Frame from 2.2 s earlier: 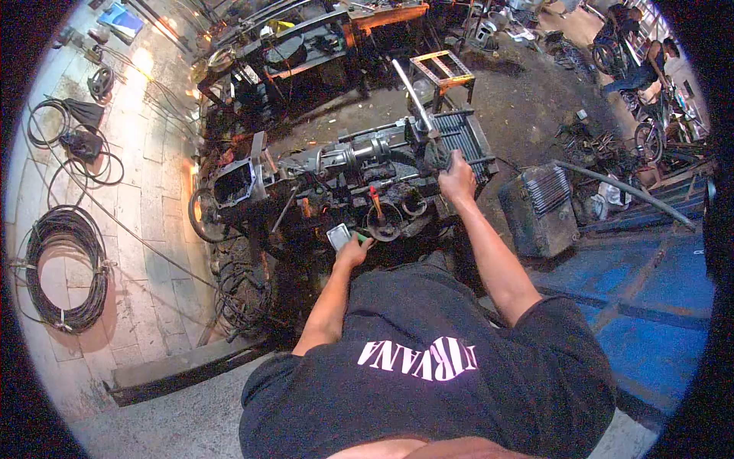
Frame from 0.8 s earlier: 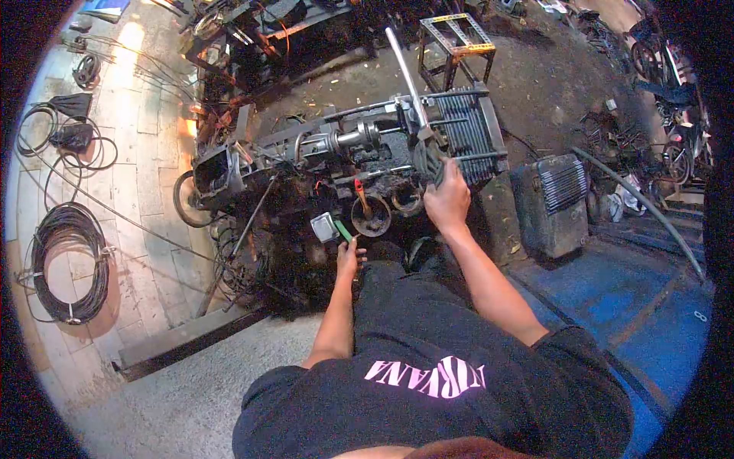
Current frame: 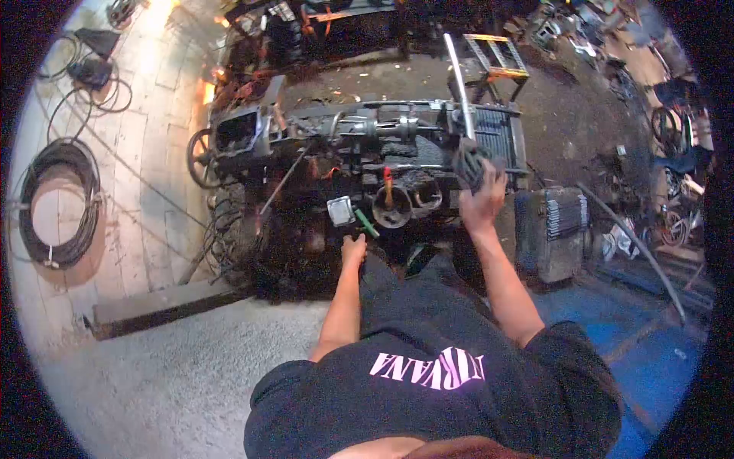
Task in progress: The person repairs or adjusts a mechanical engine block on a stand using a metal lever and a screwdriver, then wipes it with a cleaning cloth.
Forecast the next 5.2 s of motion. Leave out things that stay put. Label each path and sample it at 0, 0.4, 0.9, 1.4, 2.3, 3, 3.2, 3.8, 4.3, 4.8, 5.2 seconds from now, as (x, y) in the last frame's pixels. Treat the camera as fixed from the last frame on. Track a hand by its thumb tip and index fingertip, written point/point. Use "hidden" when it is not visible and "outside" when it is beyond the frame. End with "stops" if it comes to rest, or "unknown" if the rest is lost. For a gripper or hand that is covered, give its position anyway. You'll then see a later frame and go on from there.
dirty grey cleaning cloth: (470, 166) (324, 215) (302, 206) (339, 208) stops
long thin dark metal rod: (284, 181) (284, 181) (284, 181) (332, 180) (215, 147) (243, 123) (249, 116) (266, 139) (331, 164) (269, 178) (281, 182)
left hand: (363, 235)/(352, 237) (308, 205)/(325, 207) (284, 185)/(301, 187) (266, 197)/(275, 199) (196, 157)/(195, 157) (195, 159)/(192, 159) (190, 158)/(187, 158) (187, 161)/(180, 156) (270, 214)/(269, 202) (294, 208)/(293, 198) (327, 215)/(322, 195)
right hand: (468, 183)/(479, 158) (311, 234)/(320, 223) (292, 219)/(286, 196) (342, 200)/(351, 194) (211, 139)/(220, 144) (242, 113)/(251, 124) (250, 100)/(252, 117) (270, 131)/(274, 139) (342, 153)/(343, 160) (268, 173)/(271, 171) (399, 214)/(403, 214)

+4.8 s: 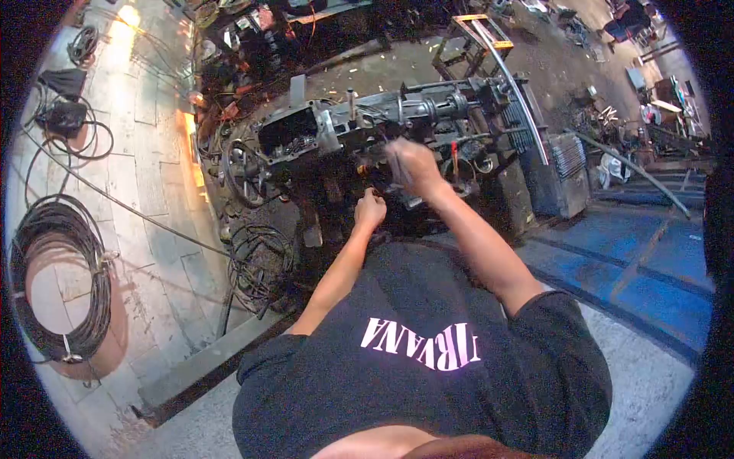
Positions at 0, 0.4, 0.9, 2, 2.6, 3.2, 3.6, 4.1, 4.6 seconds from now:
dirty grey cleaning cloth: (409, 191) (409, 191) (410, 174) (410, 188) stops
left hand: (379, 198)/(371, 190) (407, 198)/(395, 181) (406, 177)/(402, 168) (395, 177)/(411, 174) (434, 202)/(428, 167) (440, 185)/(426, 170) stops
right hand: (391, 155)/(392, 153) (485, 177)/(484, 177) (453, 202)/(452, 200) (422, 199)/(420, 180) (530, 143)/(535, 123) (532, 150)/(531, 122) (533, 145)/(533, 122) (537, 141)/(540, 119) (537, 139)/(540, 130)

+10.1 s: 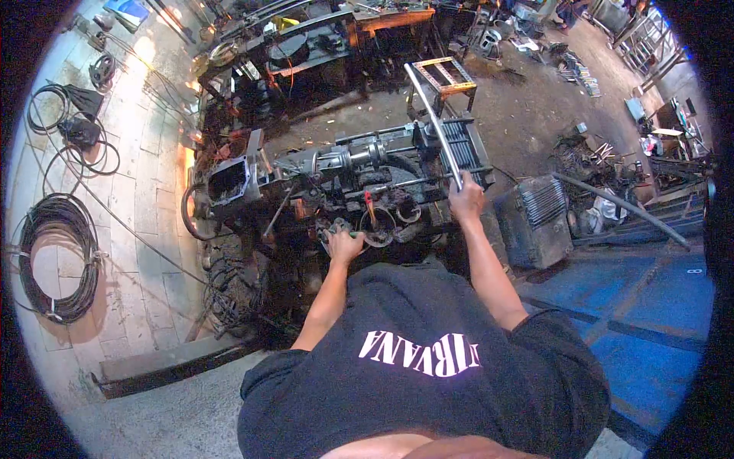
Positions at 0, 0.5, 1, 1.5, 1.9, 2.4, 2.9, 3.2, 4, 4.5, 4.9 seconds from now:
long silver lever bar: (438, 125) (438, 125) (440, 125) (443, 124) (443, 125) (443, 124) (450, 119) (453, 121) (477, 110) (516, 109) (503, 104)
dirty grey cleaning cloth: (337, 231) (337, 231) (337, 231) (338, 231) (338, 231) (335, 234) (336, 235) (337, 235) (357, 218) stops
left hand: (362, 233)/(348, 228) (360, 233)/(347, 229) (361, 233)/(348, 232) (361, 233)/(348, 229) (362, 234)/(347, 229) (367, 242)/(348, 232) (370, 255)/(348, 229) (363, 247)/(349, 225) (458, 141)/(472, 154) (482, 156)/(467, 144) (501, 167)/(500, 156)
right hand: (454, 180)/(461, 174) (454, 180)/(461, 173) (456, 179)/(464, 173) (457, 179)/(465, 173) (458, 178)/(466, 175) (455, 179)/(459, 184) (467, 178)/(474, 184) (471, 179)/(479, 187) (483, 176)/(487, 179) (522, 169)/(519, 174) (503, 91)/(500, 98)

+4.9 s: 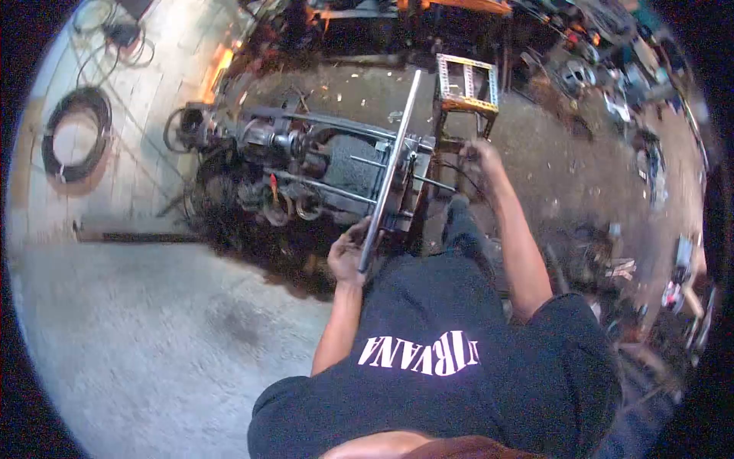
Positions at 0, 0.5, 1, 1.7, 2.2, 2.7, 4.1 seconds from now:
short steel rod: (436, 185) (436, 185) (436, 185) (436, 185) (465, 196) (572, 215) (463, 182)
left hand: (350, 233)/(363, 220) (355, 270)/(369, 272) (500, 371)/(498, 362) (384, 327)/(386, 319) (325, 278)/(331, 277) (335, 215)/(339, 214) (379, 165)/(380, 166)
right hand: (471, 138)/(464, 145) (410, 68)/(418, 74) (601, 327)/(594, 334) (461, 165)/(454, 151) (498, 211)/(499, 211) (570, 224)/(574, 222) (419, 175)/(420, 155)

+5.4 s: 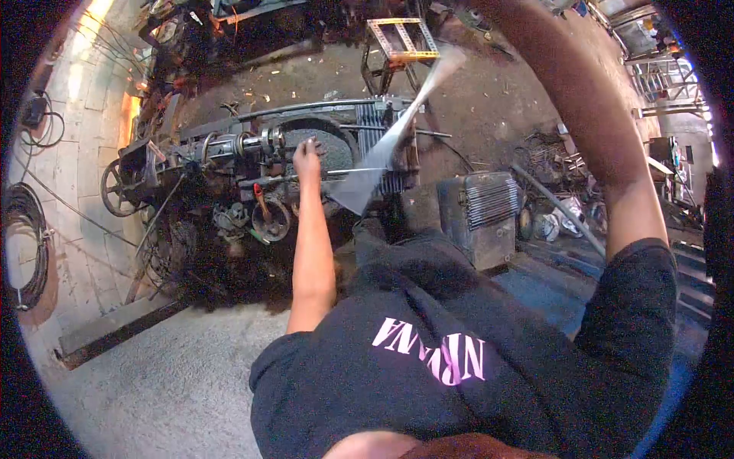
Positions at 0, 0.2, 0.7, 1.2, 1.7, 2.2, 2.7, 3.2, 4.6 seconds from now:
long silver lever bar: (399, 126) (399, 126) (399, 126) (409, 102) (411, 106) (402, 113) (403, 112) (405, 110) (410, 108)
red-tipped brush: (262, 201) (262, 201) (262, 201) (259, 192) (250, 173) (318, 107) (332, 105) (345, 115) (259, 233)

